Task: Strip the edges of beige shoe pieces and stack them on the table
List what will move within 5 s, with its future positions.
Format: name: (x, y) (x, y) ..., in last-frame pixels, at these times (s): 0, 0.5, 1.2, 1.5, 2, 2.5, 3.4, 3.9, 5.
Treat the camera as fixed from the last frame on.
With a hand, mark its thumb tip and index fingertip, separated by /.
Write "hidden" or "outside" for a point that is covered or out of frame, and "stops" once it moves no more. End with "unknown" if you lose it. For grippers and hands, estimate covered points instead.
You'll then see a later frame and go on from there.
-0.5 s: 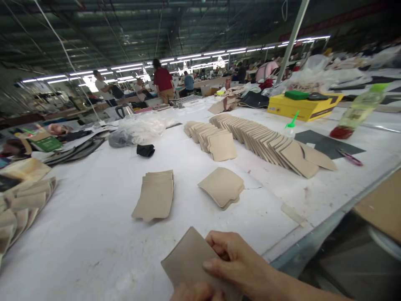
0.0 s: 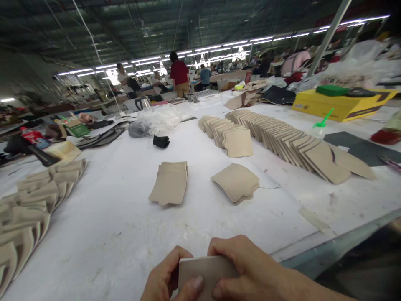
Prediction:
beige shoe piece: (208, 279) (208, 294) outside (207, 291) (196, 268) (187, 251) outside stops
right hand: (223, 298)/(215, 280) (213, 282)/(220, 290) (207, 279)/(207, 289) (206, 271)/(209, 280) (206, 231)/(204, 234) (212, 250)/(211, 258) (220, 276)/(213, 285) (217, 277)/(214, 285) (212, 274)/(214, 288)

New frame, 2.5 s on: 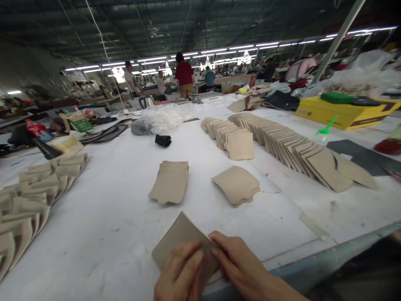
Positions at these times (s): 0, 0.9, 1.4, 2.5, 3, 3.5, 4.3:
beige shoe piece: (185, 249) outside outside outside outside stops
left hand: (193, 261)/(205, 253) (195, 296)/outside (191, 298)/(206, 299) (192, 300)/(204, 300) (194, 300)/outside outside (197, 298)/outside
right hand: (210, 250)/(208, 258) (216, 276)/(210, 285) (213, 278)/(210, 285) (209, 274)/(210, 288) (210, 280)/(209, 293) (210, 282)/(212, 296) (207, 279)/(210, 293)

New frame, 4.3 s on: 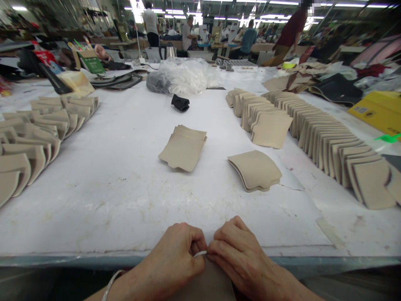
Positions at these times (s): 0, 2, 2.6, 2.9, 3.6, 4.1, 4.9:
beige shoe piece: (212, 281) (219, 234) (228, 243) (232, 246) (239, 255) (245, 264) (246, 266)
left hand: (197, 260)/(205, 264) (211, 225)/(219, 230) (220, 225)/(215, 226) (218, 228)/(214, 228) (217, 233)/(217, 233) (221, 240)/(226, 242) (223, 240)/(226, 242)
right hand: (215, 251)/(212, 260) (211, 215)/(211, 233) (215, 222)/(217, 233) (214, 226)/(217, 236) (219, 228)/(216, 243) (225, 240)/(218, 252) (227, 240)/(219, 248)

